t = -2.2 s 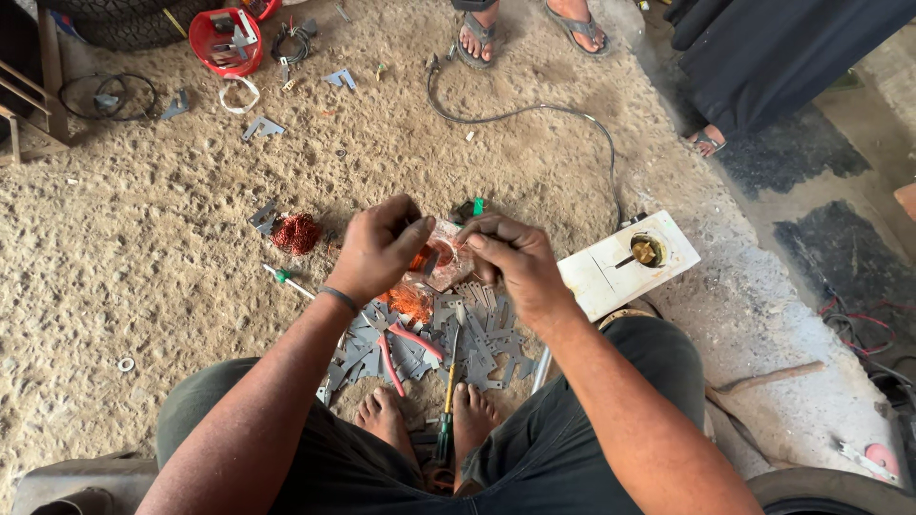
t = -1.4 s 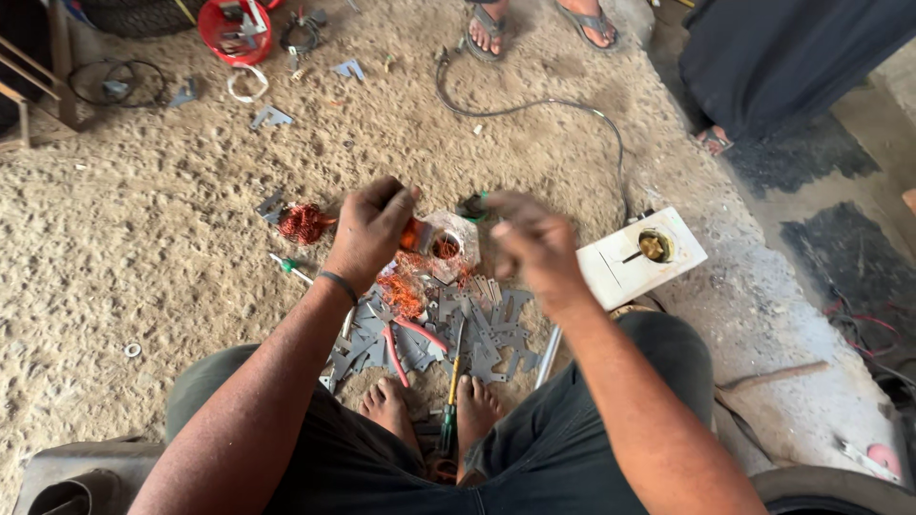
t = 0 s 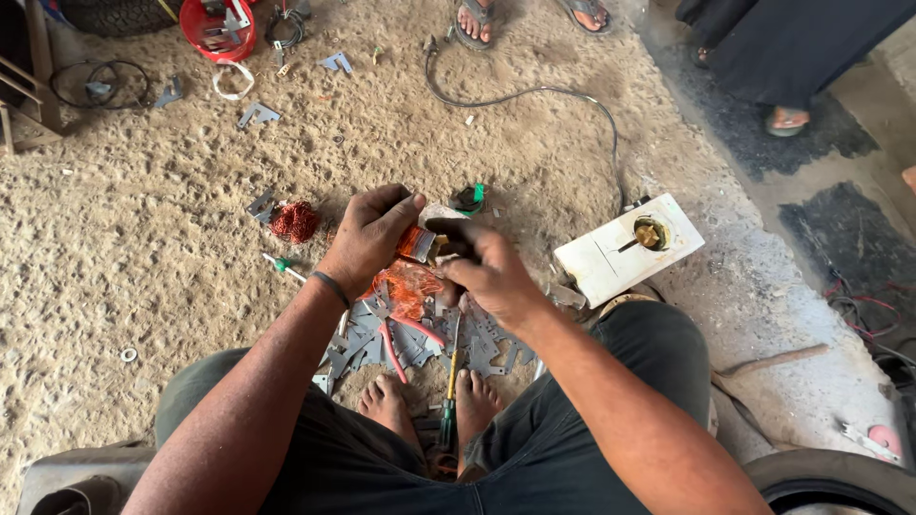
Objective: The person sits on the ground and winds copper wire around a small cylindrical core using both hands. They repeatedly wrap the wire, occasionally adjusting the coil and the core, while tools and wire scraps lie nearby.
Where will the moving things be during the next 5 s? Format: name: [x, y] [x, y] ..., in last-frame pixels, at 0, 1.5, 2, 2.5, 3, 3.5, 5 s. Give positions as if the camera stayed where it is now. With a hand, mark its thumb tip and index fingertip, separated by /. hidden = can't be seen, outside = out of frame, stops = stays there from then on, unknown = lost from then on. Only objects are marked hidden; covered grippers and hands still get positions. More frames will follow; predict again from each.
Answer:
small bobbin wound with copper wire: [419, 245] [427, 261] [406, 221] [422, 250] [390, 212] [419, 236] [422, 211]
loose tangle of thin copper wire: [408, 285] [420, 296] [435, 261] [416, 291] [398, 270] [414, 284] [403, 272]
left hand: [422, 198]/[420, 221] [439, 221]/[429, 237] [395, 177]/[402, 197] [428, 202]/[424, 225] [379, 171]/[388, 185] [417, 193]/[418, 215] [406, 171]/[396, 196]
right hand: [447, 268]/[430, 231] [460, 246]/[453, 252] [523, 218]/[521, 229] [446, 277]/[433, 249] [484, 279]/[477, 281] [482, 235]/[475, 212] [449, 286]/[447, 289]

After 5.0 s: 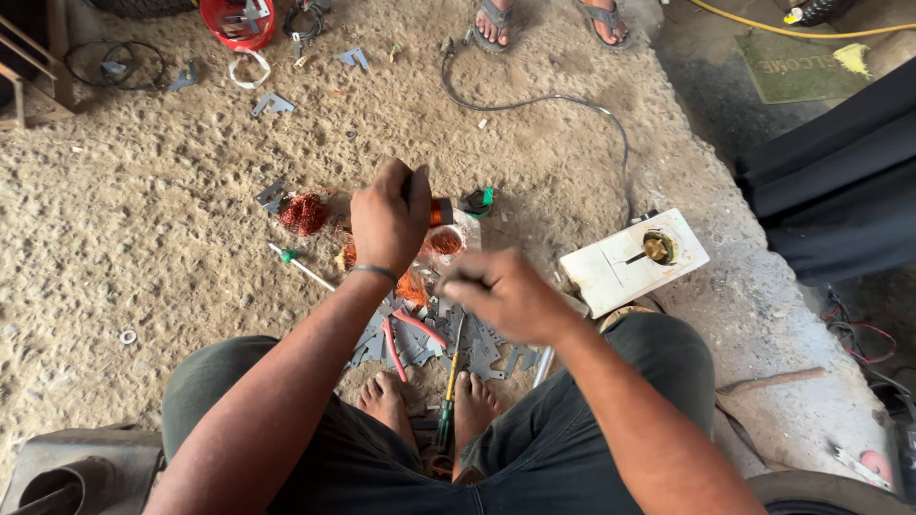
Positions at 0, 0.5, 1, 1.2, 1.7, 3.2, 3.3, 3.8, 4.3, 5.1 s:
small bobbin wound with copper wire: [434, 212] [390, 191] [428, 217] [434, 223] [443, 232] [442, 224] [443, 225] [449, 235] [404, 194] [449, 200]
loose tangle of thin copper wire: [412, 272] [404, 251] [435, 267] [432, 272] [433, 289] [433, 282] [439, 283] [443, 285] [420, 258] [431, 274]
left hand: [420, 171]/[408, 194] [374, 154]/[386, 171] [411, 175]/[404, 205] [422, 180]/[407, 205] [441, 203]/[437, 222] [436, 194]/[424, 212] [440, 196]/[425, 215] [452, 207]/[439, 217] [394, 172]/[397, 183] [453, 213]/[442, 195]
right hand: [457, 289]/[455, 292] [513, 229]/[508, 216] [469, 248]/[461, 244] [468, 260]/[458, 255] [484, 250]/[472, 251] [484, 269]/[488, 251] [496, 248]/[492, 235] [494, 232]/[489, 240] [500, 254]/[490, 243] [475, 238]/[478, 214]

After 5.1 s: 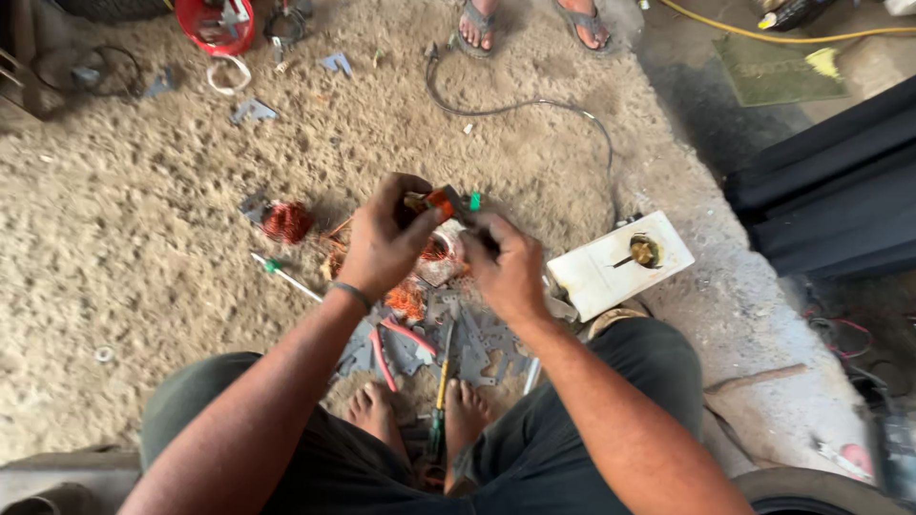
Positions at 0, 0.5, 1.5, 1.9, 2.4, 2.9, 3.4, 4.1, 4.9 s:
small bobbin wound with copper wire: [434, 205] [417, 210] [416, 218] [409, 211] [407, 217] [395, 206] [386, 197] [419, 204] [408, 198]
loose tangle of thin copper wire: [418, 279] [423, 266] [408, 269] [411, 264] [417, 258] [398, 259] [391, 261] [411, 284] [421, 259]
left hand: [439, 218]/[427, 199] [400, 211]/[420, 193] [395, 187]/[401, 203] [383, 183]/[393, 205] [397, 179]/[405, 194] [380, 173]/[395, 185] [364, 166]/[365, 187] [443, 205]/[426, 193] [421, 201]/[408, 177]
right hand: [461, 242]/[464, 218] [491, 234]/[479, 232] [435, 251]/[452, 203] [449, 240]/[447, 232] [490, 219]/[483, 220] [494, 223]/[489, 224] [512, 213]/[515, 195] [458, 236]/[461, 215] [486, 250]/[472, 246]

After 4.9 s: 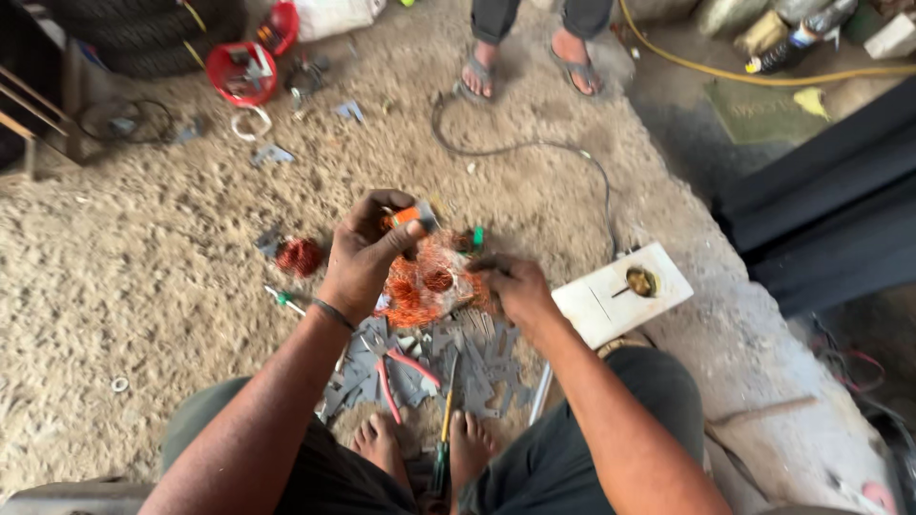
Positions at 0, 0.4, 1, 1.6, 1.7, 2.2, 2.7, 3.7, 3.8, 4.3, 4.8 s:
small bobbin wound with copper wire: [408, 220] [368, 192] [440, 226] [449, 266] [440, 243] [388, 196] [430, 222] [397, 226] [391, 217] [371, 197] [395, 211]
loose tangle of thin copper wire: [422, 279] [294, 253] [421, 296] [421, 301] [416, 293] [385, 242] [416, 285] [405, 278] [404, 280] [389, 263] [403, 262]
left hand: [420, 223]/[408, 201] [386, 195]/[364, 186] [446, 238]/[428, 215] [448, 268]/[446, 245] [433, 248]/[435, 228] [397, 197]/[382, 181] [437, 233]/[419, 215] [367, 204]/[376, 200] [366, 201]/[372, 200] [384, 183]/[357, 186] [408, 200]/[380, 198]
right hand: [485, 269]/[471, 265] [522, 228]/[521, 198] [450, 253]/[458, 224] [498, 239]/[492, 240] [495, 235]/[486, 233] [546, 230]/[541, 201] [444, 254]/[451, 224] [488, 245]/[478, 242] [478, 247]/[467, 241] [489, 255]/[469, 256] [527, 218]/[529, 202]

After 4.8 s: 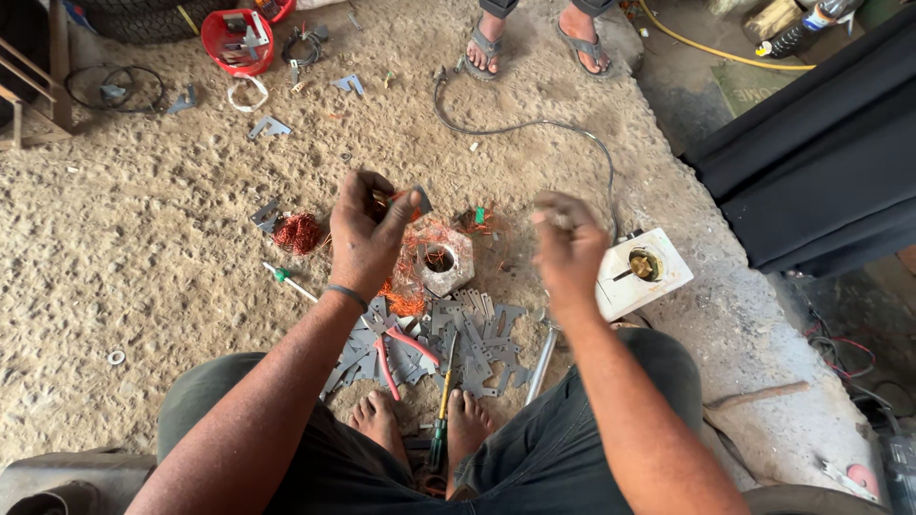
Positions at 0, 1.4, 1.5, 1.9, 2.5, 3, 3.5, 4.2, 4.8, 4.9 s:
small bobbin wound with copper wire: [402, 206] [379, 182] [385, 179] [444, 224] [391, 190] [406, 200] [452, 231] [428, 227] [413, 201] [426, 211]
loose tangle of thin copper wire: [409, 257] [390, 234] [390, 230] [422, 284] [409, 268] [398, 264] [426, 287] [412, 276] [313, 244] [407, 287]
left hand: [416, 195]/[387, 193] [368, 180]/[353, 176] [377, 183]/[362, 177] [439, 225]/[426, 213] [373, 188]/[371, 184] [398, 198]/[384, 188] [444, 234]/[432, 221] [410, 223]/[411, 213] [407, 206]/[395, 193] [421, 213]/[408, 201]
right hand: [535, 216]/[537, 200] [492, 243]/[488, 249] [505, 234]/[507, 222] [447, 262]/[455, 237] [477, 252]/[470, 256] [505, 232]/[514, 212] [462, 253]/[486, 233] [496, 240]/[489, 235] [498, 229]/[501, 212] [463, 255]/[466, 229]

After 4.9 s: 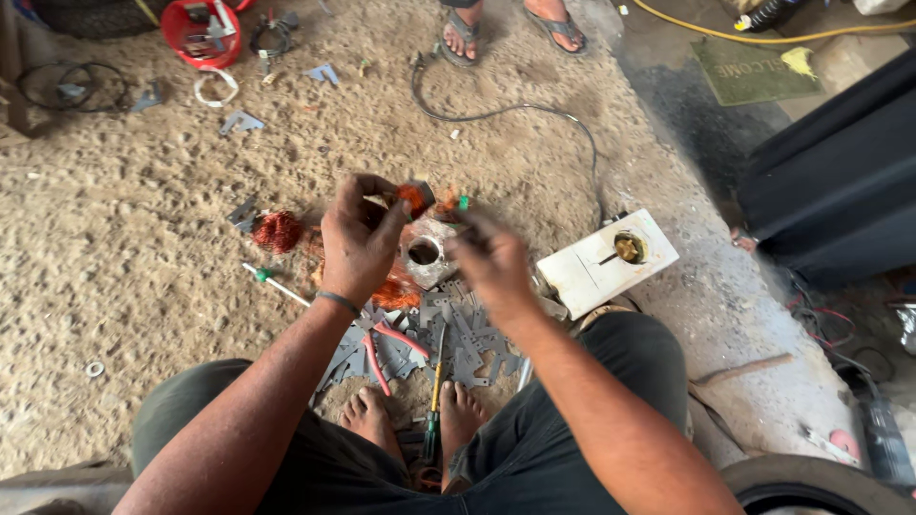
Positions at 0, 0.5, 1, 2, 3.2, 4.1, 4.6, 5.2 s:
small bobbin wound with copper wire: [409, 200] [431, 230] [370, 180] [425, 216] [351, 175] [416, 211] [414, 222] [384, 219]
loose tangle of thin copper wire: [394, 279] [336, 236] [375, 250] [409, 278] [373, 235] [393, 254] [392, 272] [373, 272]
left hand: [404, 203]/[391, 191] [422, 226]/[415, 212] [367, 172]/[352, 168] [423, 219]/[410, 202] [349, 174]/[339, 165] [422, 212]/[405, 200] [399, 225]/[400, 210] [374, 217]/[371, 202]
right hand: [449, 244]/[452, 217] [471, 226]/[464, 246] [487, 216]/[485, 233] [428, 242]/[447, 199] [486, 235]/[468, 221] [431, 228]/[449, 207] [470, 226]/[460, 220] [501, 216]/[490, 211]

